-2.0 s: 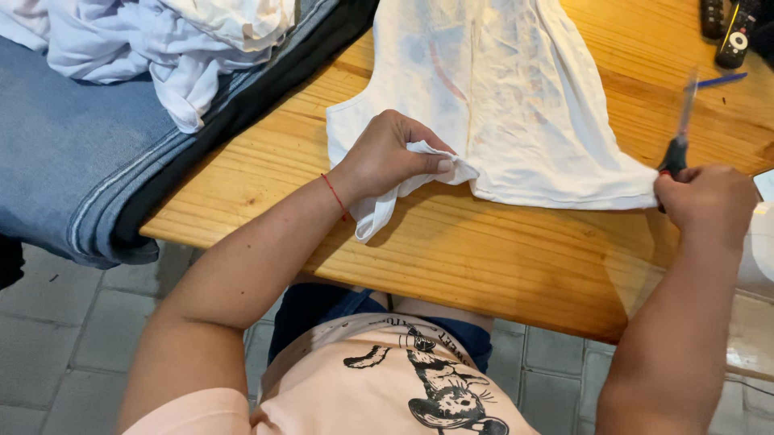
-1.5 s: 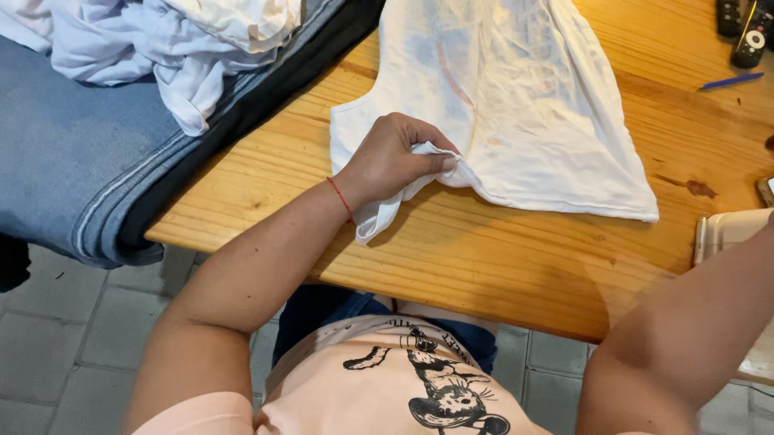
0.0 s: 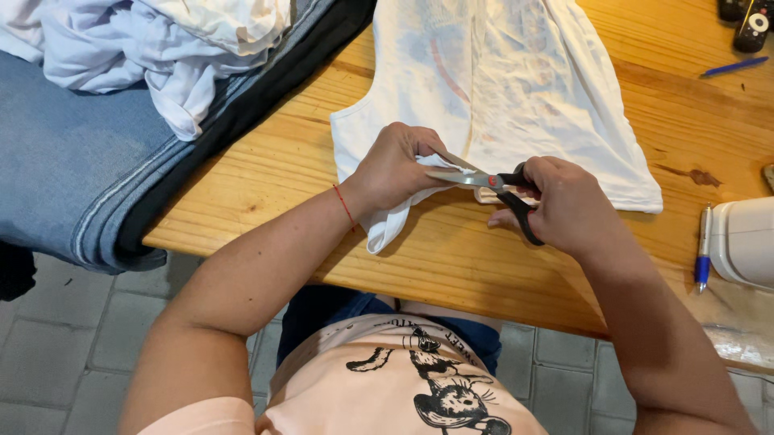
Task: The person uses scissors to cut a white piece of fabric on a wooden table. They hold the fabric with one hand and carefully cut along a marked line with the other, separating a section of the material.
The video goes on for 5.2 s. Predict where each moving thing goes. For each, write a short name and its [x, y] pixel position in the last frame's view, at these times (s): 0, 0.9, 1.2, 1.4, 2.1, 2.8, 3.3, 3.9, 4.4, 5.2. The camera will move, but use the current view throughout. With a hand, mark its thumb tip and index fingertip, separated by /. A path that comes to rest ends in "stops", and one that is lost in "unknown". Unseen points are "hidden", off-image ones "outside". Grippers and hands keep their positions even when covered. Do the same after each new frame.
white fabric garment: [496, 111] [494, 110] [494, 109] [496, 110] [494, 109] [495, 109] [495, 108] [495, 108] [480, 134] [483, 131]
black-handled scissors: [492, 181] [507, 181] [506, 181] [510, 182] [507, 185] [505, 184] [498, 184] [490, 183] [549, 149] [492, 157]
left hand: [464, 185]/[458, 173] [436, 168]/[428, 149] [439, 166]/[444, 129] [443, 171]/[443, 156] [450, 173]/[453, 162] [445, 170]/[447, 154] [449, 179]/[451, 162] [455, 181]/[459, 164] [416, 260]/[437, 238] [442, 185]/[438, 194]
right hand: [489, 220]/[524, 192] [506, 213]/[538, 197] [506, 212]/[538, 198] [509, 211]/[542, 198] [502, 216]/[541, 207] [501, 217]/[540, 204] [494, 218]/[535, 204] [484, 218]/[526, 208] [492, 204]/[510, 190] [456, 197]/[466, 185]

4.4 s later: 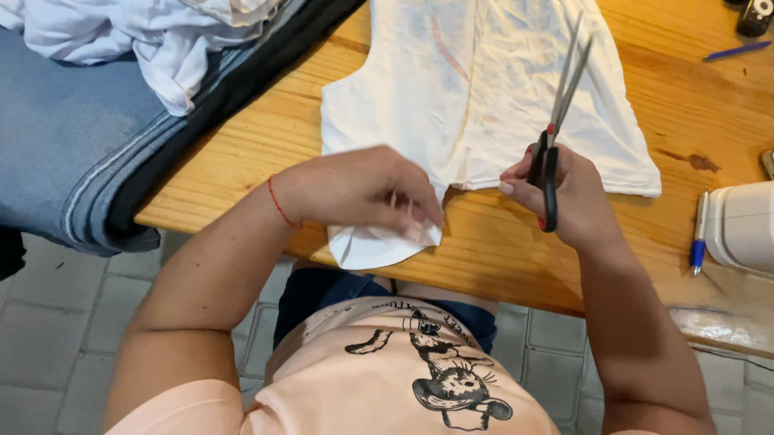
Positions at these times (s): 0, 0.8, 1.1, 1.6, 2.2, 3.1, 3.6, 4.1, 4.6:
white fabric garment: [484, 111] [485, 111] [490, 102] [494, 97] [497, 98] [499, 95] [508, 91] stops
black-handled scissors: [551, 130] [494, 139] [530, 125] [542, 121] [552, 125] [524, 107] [565, 104] [556, 112] [539, 124]
left hand: [417, 240]/[438, 219] [443, 166]/[439, 175] [444, 179]/[444, 177] [451, 177]/[448, 168] [442, 149]/[448, 145] [457, 144]/[467, 140] [422, 123]/[430, 124] [464, 155]/[466, 144] [473, 167]/[467, 154]
right hand: [493, 187]/[511, 172] [456, 179]/[467, 167] [467, 168]/[481, 156] [461, 166]/[478, 153] [491, 168]/[508, 154] [469, 165]/[490, 147] [500, 153]/[522, 138] [487, 154]/[511, 144] [473, 162]/[496, 153]

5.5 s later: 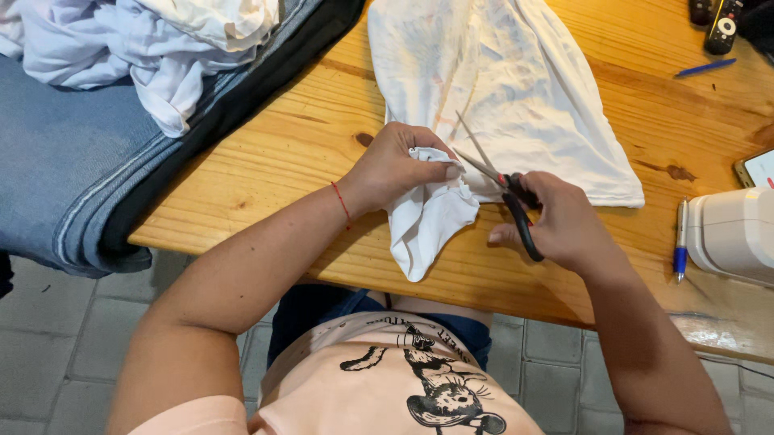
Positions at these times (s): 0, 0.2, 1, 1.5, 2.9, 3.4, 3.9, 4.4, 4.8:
white fabric garment: [493, 111] [492, 112] [492, 110] [491, 111] [490, 110] [489, 111] [490, 117] [495, 112] [531, 102]
black-handled scissors: [502, 181] [490, 191] [501, 196] [504, 197] [495, 190] [514, 193] [536, 207] [552, 205] [573, 196]
left hand: [459, 178]/[457, 164] [462, 177]/[460, 162] [449, 173]/[448, 161] [449, 174]/[450, 162] [455, 174]/[455, 158] [432, 165]/[429, 145] [409, 188]/[412, 185] [430, 216]/[421, 205] [440, 48]/[460, 36]
right hand: [482, 231]/[513, 200] [484, 243]/[516, 217] [496, 234]/[539, 225] [502, 230]/[544, 226] [495, 223]/[531, 215] [514, 223]/[558, 223] [532, 235]/[581, 240] [541, 234]/[594, 239] [543, 226]/[603, 234]

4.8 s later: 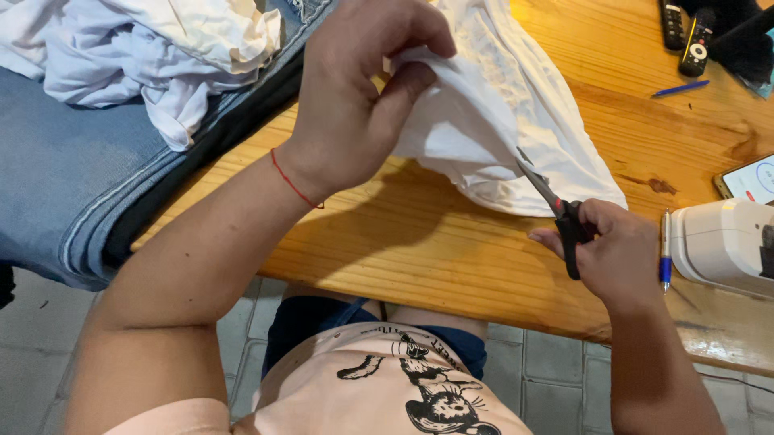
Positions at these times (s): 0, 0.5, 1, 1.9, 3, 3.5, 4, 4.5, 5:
white fabric garment: [502, 115] [478, 120] stops
black-handled scissors: [558, 207] [530, 212] [525, 216] [516, 220] [510, 217] [501, 214] stops
left hand: [420, 68]/[437, 57] [423, 194]/[430, 165] [423, 168]/[416, 157] [438, 169]/[445, 172] [452, 179]/[449, 172] [453, 184]/[448, 171] [451, 186]/[448, 173] [453, 182]/[451, 166] [450, 187]/[449, 173]
right hand: [531, 236]/[587, 242] [526, 236]/[569, 243] [525, 239]/[567, 241] [517, 244]/[556, 242] [507, 246]/[552, 248] [498, 244]/[537, 242] [488, 240]/[528, 238] [496, 244]/[536, 244] [491, 245]/[529, 241]

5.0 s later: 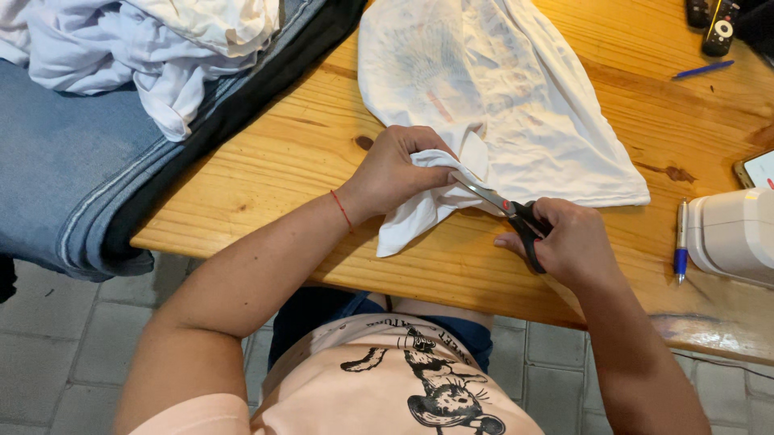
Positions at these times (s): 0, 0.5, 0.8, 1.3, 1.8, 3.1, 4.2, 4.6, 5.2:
black-handled scissors: [505, 205] [505, 204] [510, 208] [509, 211] [513, 210] [508, 208] [527, 210] stops
left hand: [458, 179]/[458, 165] [456, 179]/[456, 166] [455, 176]/[457, 168] [451, 181]/[454, 165] [452, 180]/[452, 165] [449, 179]/[441, 165] [394, 138]/[387, 131] [422, 152]/[414, 154] [455, 178]/[437, 174]
right hand: [500, 238]/[539, 234] [500, 236]/[538, 233] [504, 239]/[544, 237] [508, 236]/[547, 236] [514, 237]/[552, 237] [506, 236]/[548, 236] [520, 240]/[570, 243] stops

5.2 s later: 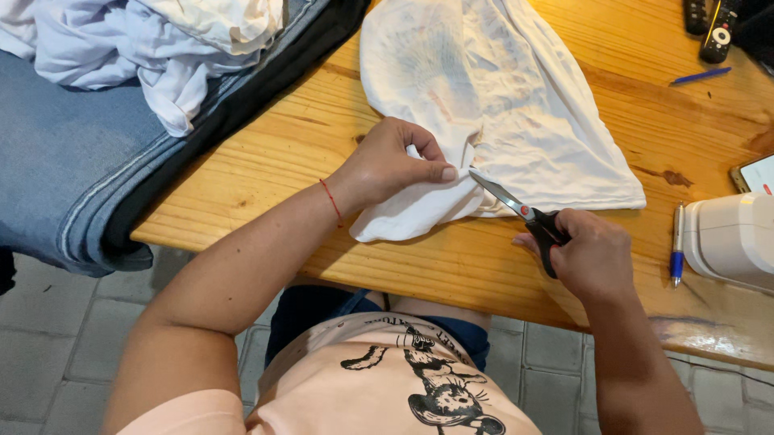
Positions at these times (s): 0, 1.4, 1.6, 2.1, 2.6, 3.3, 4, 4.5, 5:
black-handled scissors: [525, 210] [516, 214] [514, 213] [508, 208] [505, 204] [507, 209] [506, 207] [521, 208] [524, 208]
left hand: [456, 177]/[438, 173] [456, 171]/[448, 163] [454, 170]/[449, 153] [455, 173]/[451, 155] [453, 173]/[449, 158] [454, 175]/[451, 161] [450, 178]/[450, 165] [440, 158]/[414, 170] [437, 161]/[450, 150]
right hand: [520, 237]/[563, 244] [514, 239]/[556, 244] [514, 240]/[550, 244] [504, 239]/[543, 240] [501, 236]/[541, 236] [505, 235]/[543, 237] [505, 235]/[544, 237] [516, 232]/[563, 237] [521, 233]/[565, 237]

